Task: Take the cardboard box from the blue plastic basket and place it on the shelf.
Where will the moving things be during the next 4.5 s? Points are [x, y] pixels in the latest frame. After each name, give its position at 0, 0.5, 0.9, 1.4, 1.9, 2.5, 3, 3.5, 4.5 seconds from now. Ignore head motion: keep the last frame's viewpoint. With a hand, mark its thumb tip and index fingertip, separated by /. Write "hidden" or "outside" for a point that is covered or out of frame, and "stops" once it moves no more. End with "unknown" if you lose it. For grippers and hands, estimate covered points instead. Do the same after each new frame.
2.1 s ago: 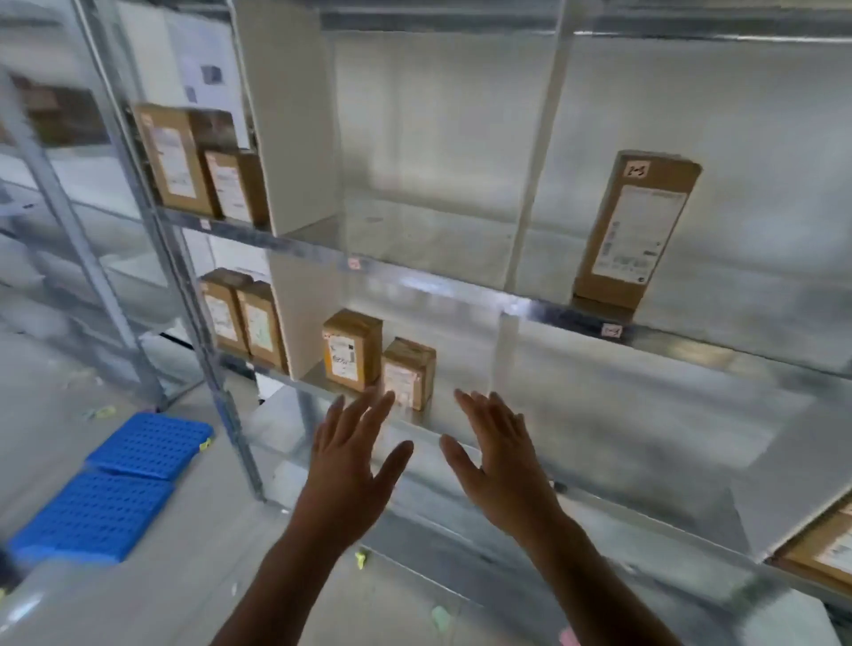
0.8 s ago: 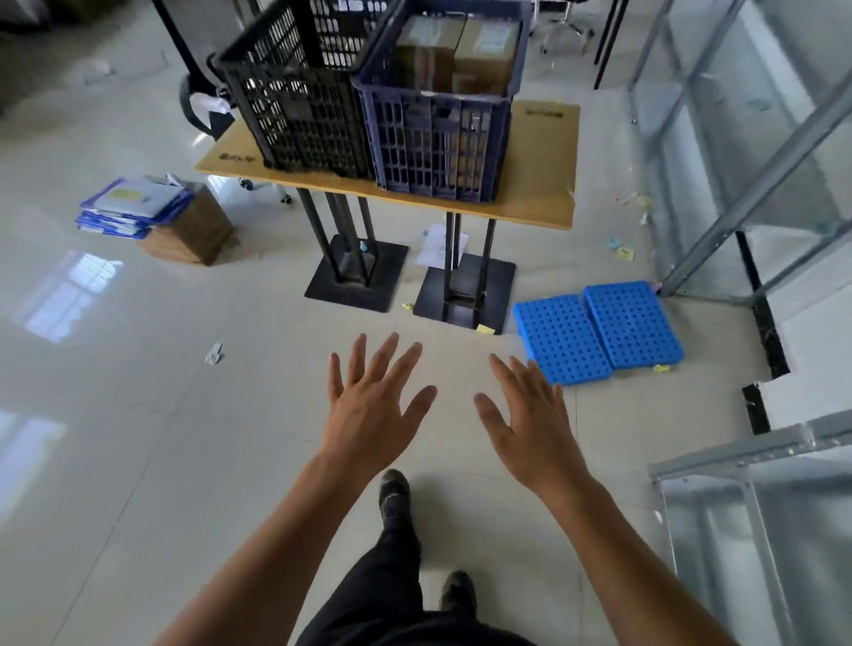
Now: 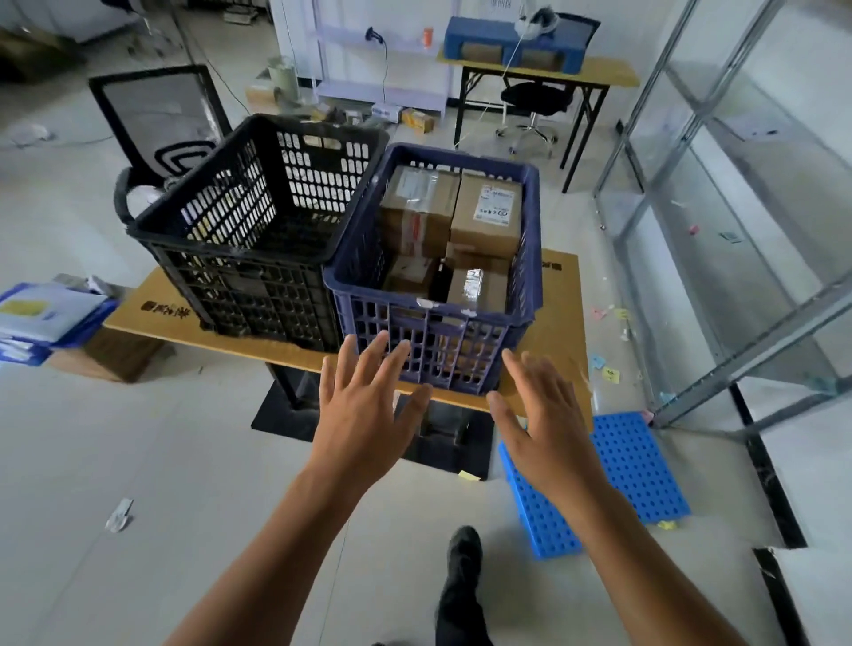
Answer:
cardboard box labelled 5082: [487, 216] [487, 216] [487, 216] [490, 215] [518, 162] [642, 257] outside hidden hidden
left hand: [425, 384]/[403, 338] [464, 242]/[435, 226] [477, 223]/[440, 238] [476, 216]/[453, 250] [484, 193]/[461, 180] [530, 253]/[550, 241] [579, 565]/[618, 531] unknown
right hand: [496, 394]/[507, 347] [513, 247]/[515, 228] [499, 229]/[515, 204] [502, 230]/[520, 215] [525, 198]/[548, 175] [625, 292]/[691, 284] outside unknown

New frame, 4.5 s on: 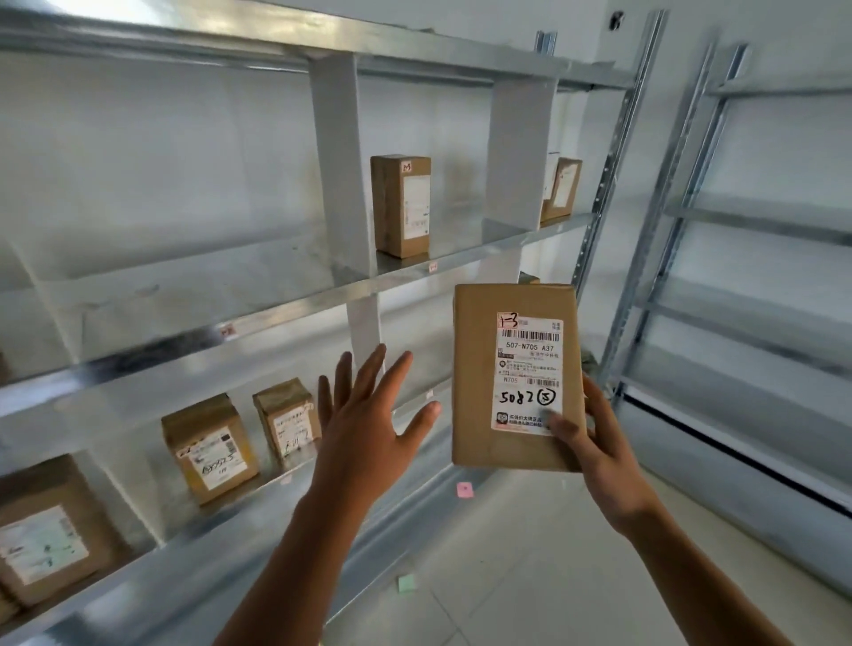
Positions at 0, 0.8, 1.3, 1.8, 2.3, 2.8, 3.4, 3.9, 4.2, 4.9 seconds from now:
cardboard box labelled 5082: [518, 377] [560, 244] [510, 184] [486, 194] [484, 185] stops
narrow cardboard box marked 2-3: [402, 206] [402, 206] [402, 206] [402, 206] [402, 206] [402, 206] [484, 227] [481, 315] [460, 319] [462, 317]
left hand: [433, 403]/[406, 350] [550, 272]/[503, 242] [504, 215]/[473, 190] [483, 223]/[453, 196] [480, 222]/[447, 206] [431, 212]/[398, 197] [483, 252]/[454, 235] [479, 329]/[463, 321] [468, 338]/[441, 326] [482, 412]/[450, 416]
right hand: [548, 417]/[566, 366] [582, 269]/[582, 237] [525, 207]/[527, 181] [490, 222]/[493, 191] [490, 220]/[491, 197] [434, 209]/[428, 190] [501, 251]/[498, 230] [488, 336]/[483, 318] [463, 338]/[458, 319] [487, 388]/[466, 382]

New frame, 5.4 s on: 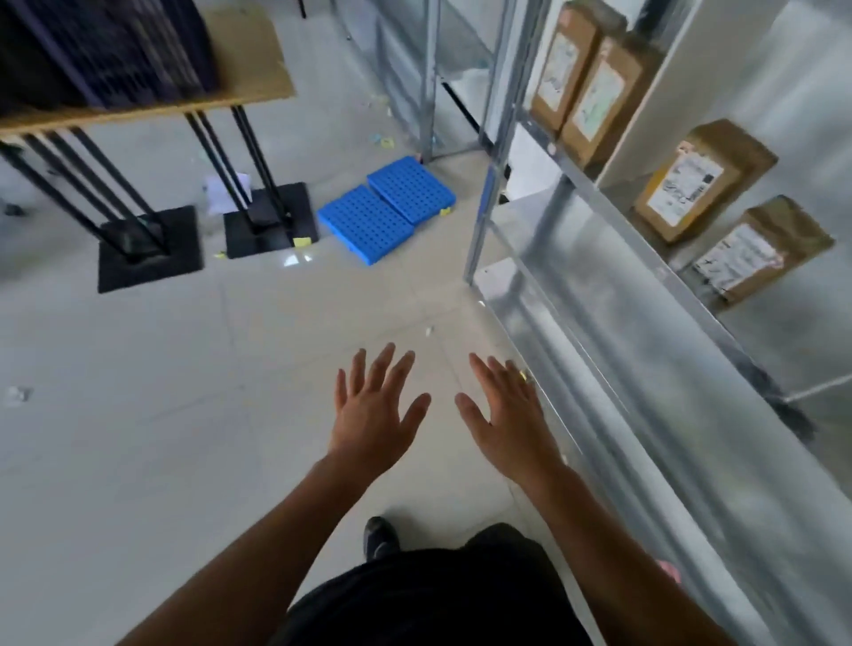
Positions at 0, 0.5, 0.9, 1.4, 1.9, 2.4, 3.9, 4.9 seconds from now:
cardboard box with white tape stripe: hidden hidden outside outside outside outside outside [317, 333]
left hand: [425, 393]/[408, 348] [225, 254]/[203, 236] [131, 110]/[110, 102] outside outside outside outside [277, 226]/[352, 235]
right hand: [463, 391]/[475, 350] [284, 245]/[292, 224] [202, 114]/[207, 98] outside outside outside outside [205, 328]/[281, 387]

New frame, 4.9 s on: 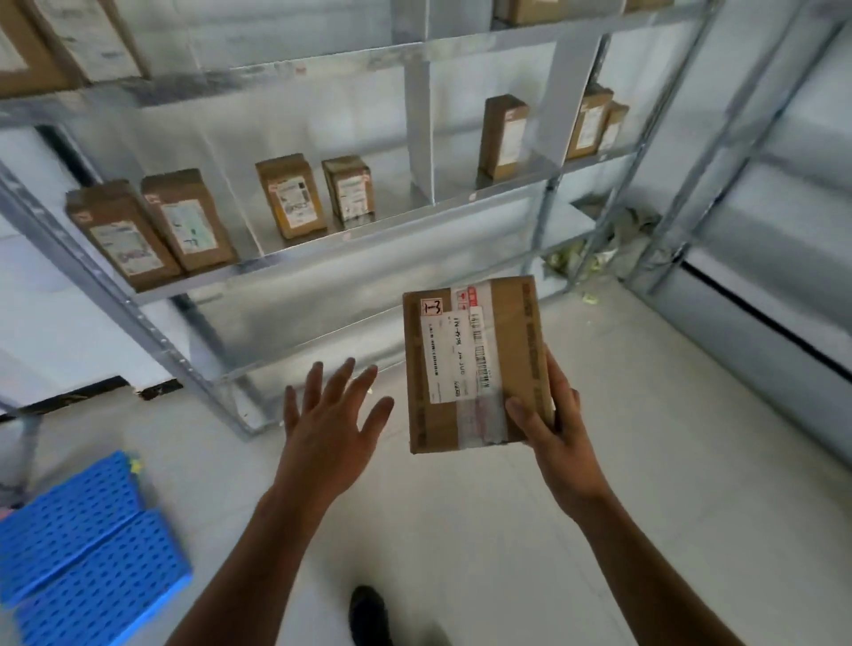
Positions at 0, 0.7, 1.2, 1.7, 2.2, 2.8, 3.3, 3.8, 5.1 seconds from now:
cardboard box labelled 5082: [535, 11] [535, 11] [535, 11] [535, 11] [535, 11] outside outside hidden hidden
cardboard box with white tape stripe: [477, 364] [516, 135] [519, 56] outside [463, 4] [434, 8] [427, 9] [427, 9] hidden
left hand: [385, 400]/[371, 365] [462, 110]/[452, 97] [533, 51]/[500, 17] outside outside outside [505, 17]/outside [410, 207]/[360, 213] outside
right hand: [512, 404]/[539, 346] [540, 140]/[574, 96] [565, 44]/[584, 13] outside outside outside outside [428, 173]/[391, 162] outside

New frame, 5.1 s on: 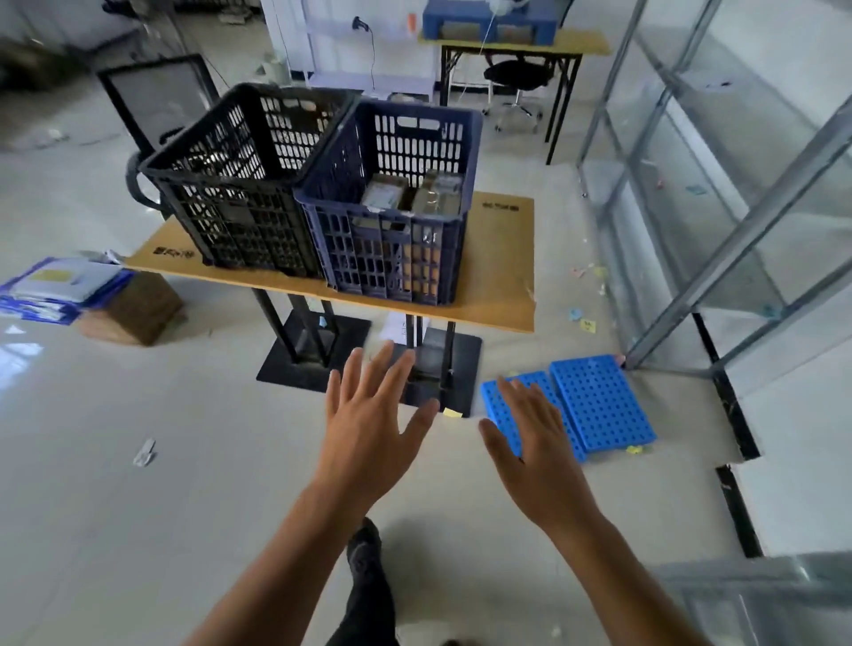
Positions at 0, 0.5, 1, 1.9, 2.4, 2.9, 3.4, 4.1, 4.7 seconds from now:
tall cardboard box marked X: [383, 194] [383, 194] [383, 194] [385, 129] [362, 112] [427, 259] outside hidden hidden
left hand: [430, 398]/[407, 345] [372, 209]/[361, 185] [391, 182]/[373, 167] [390, 140]/[366, 126] [343, 120]/[353, 105] [399, 248]/[423, 238] [429, 570]/[498, 545] outside unknown
right hand: [490, 420]/[502, 372] [415, 225]/[436, 202] [407, 163]/[417, 151] [398, 124]/[409, 133] [355, 131]/[399, 126] [403, 274]/[471, 288] outside unknown

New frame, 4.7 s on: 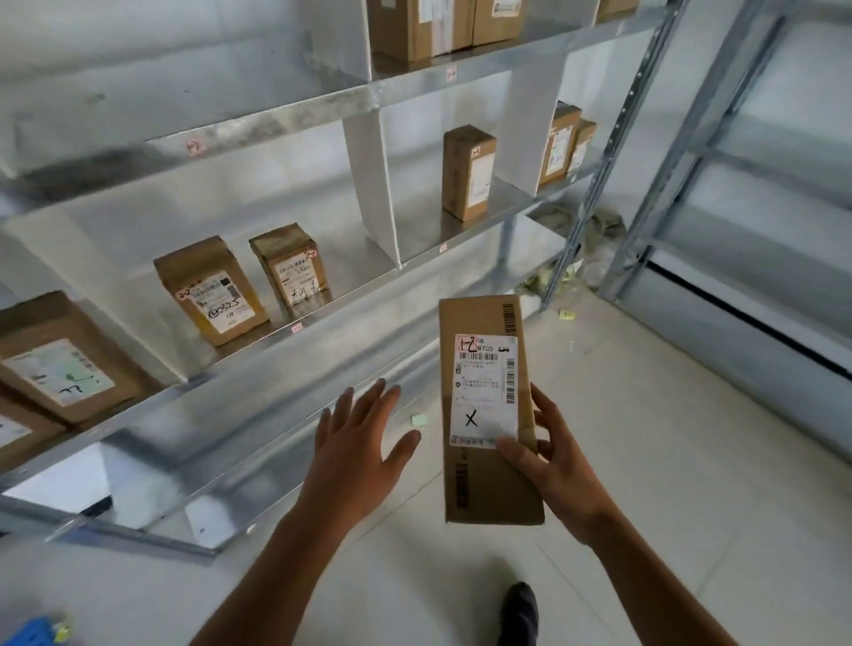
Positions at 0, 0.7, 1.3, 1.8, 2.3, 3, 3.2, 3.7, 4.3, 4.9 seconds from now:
tall cardboard box marked X: [489, 410] [527, 318] [492, 251] [423, 219] [340, 188] outside outside outside outside hidden
left hand: [416, 431]/[395, 383] [481, 328]/[447, 304] [451, 263]/[429, 247] [418, 239]/[370, 216] [349, 237]/[275, 211] [104, 29]/outside [104, 51]/outside [90, 61]/outside [50, 281]/outside outside
right hand: [498, 443]/[524, 385] [536, 335]/[541, 304] [500, 265]/[511, 239] [444, 241]/[427, 211] [369, 225]/[337, 178] [111, 16]/outside [106, 50]/outside [117, 55]/outside [114, 225]/[69, 204] outside

